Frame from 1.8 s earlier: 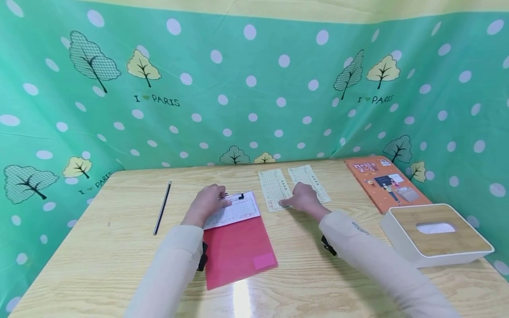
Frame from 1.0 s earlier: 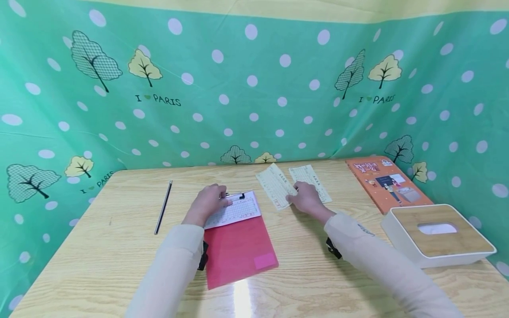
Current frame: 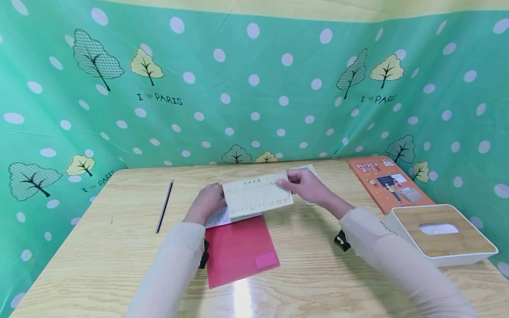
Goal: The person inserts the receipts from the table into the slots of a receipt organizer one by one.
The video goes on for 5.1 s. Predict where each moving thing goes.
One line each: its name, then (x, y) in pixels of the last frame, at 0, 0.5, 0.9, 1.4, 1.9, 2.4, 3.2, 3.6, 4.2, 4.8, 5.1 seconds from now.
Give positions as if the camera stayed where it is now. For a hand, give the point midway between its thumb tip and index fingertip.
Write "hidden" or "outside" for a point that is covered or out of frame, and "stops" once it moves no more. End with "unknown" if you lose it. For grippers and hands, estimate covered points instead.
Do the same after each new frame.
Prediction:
pale yellow receipt: (258, 194) (242, 219) (239, 217) (236, 218) (235, 218) (234, 216) (233, 210) stops
right hand: (284, 186) (263, 202) (253, 206) (250, 207) (247, 208) (248, 207) (246, 204) (245, 204) (246, 203) (251, 201) (252, 202)

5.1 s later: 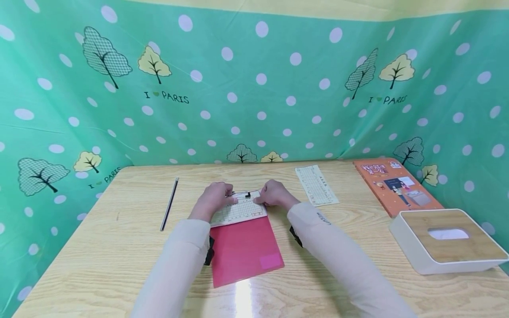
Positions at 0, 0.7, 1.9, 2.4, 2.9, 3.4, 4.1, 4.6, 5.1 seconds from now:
pale yellow receipt: (317, 185) (317, 185) (317, 185) (316, 185) (314, 185) (314, 184) (311, 185) (310, 184) (301, 179)
right hand: (257, 202) (258, 200) (325, 185) (327, 193) (329, 197) (328, 198) (326, 195) (325, 188) (315, 173)

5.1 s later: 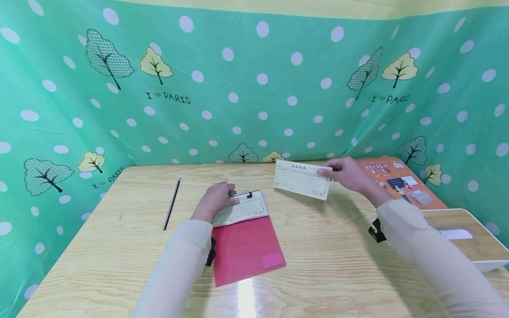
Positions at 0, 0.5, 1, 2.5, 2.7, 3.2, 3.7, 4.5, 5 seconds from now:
pale yellow receipt: (302, 179) (273, 199) (253, 217) (240, 214) (240, 214) (239, 212) stops
right hand: (317, 174) (288, 189) (265, 203) (252, 202) stops

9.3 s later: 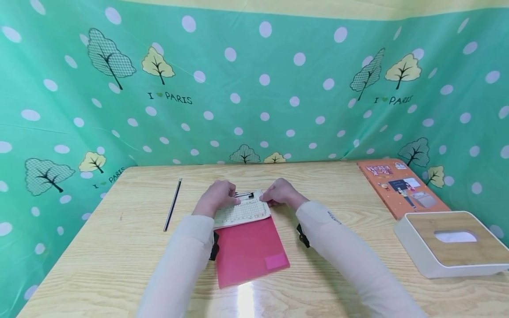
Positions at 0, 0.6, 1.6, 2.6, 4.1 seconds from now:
pale yellow receipt: (243, 209) (242, 211) (243, 211) (243, 212) (256, 212)
red clipboard: (248, 238) (249, 238) (250, 238) (251, 237) (262, 237)
left hand: (231, 202) (232, 202) (233, 203) (230, 205) (234, 215)
right hand: (259, 202) (261, 201) (259, 196) (259, 196) (273, 198)

